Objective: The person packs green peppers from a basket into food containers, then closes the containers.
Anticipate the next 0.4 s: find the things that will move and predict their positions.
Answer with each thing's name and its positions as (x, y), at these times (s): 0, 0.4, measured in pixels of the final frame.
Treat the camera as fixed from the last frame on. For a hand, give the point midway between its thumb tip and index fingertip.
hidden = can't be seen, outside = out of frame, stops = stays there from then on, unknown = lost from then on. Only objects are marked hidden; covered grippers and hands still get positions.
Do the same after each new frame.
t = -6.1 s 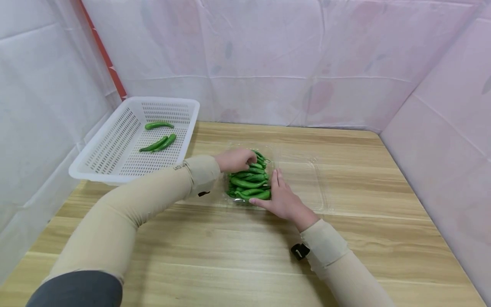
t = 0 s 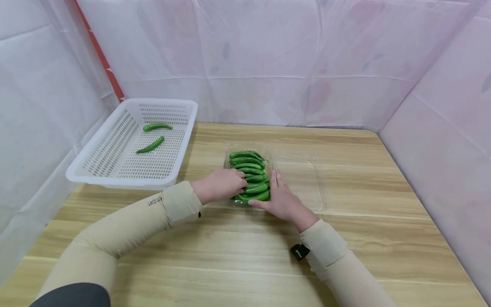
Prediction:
left hand: (249, 193) (236, 160)

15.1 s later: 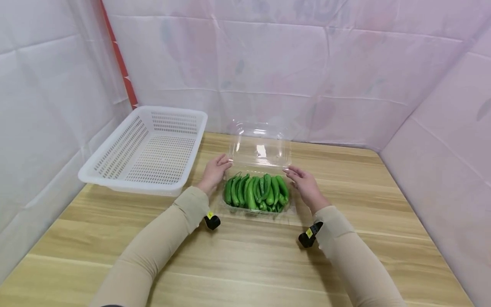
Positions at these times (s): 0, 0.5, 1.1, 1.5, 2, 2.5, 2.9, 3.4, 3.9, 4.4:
clear plastic clamshell container: (258, 176) (258, 178) (260, 189) stops
left hand: (234, 157) (235, 161) (232, 164) (235, 172) (232, 181) (234, 213) (235, 211) stops
right hand: (297, 170) (297, 171) (301, 171) (321, 178) (313, 196) (307, 206) (307, 209) (307, 212) stops

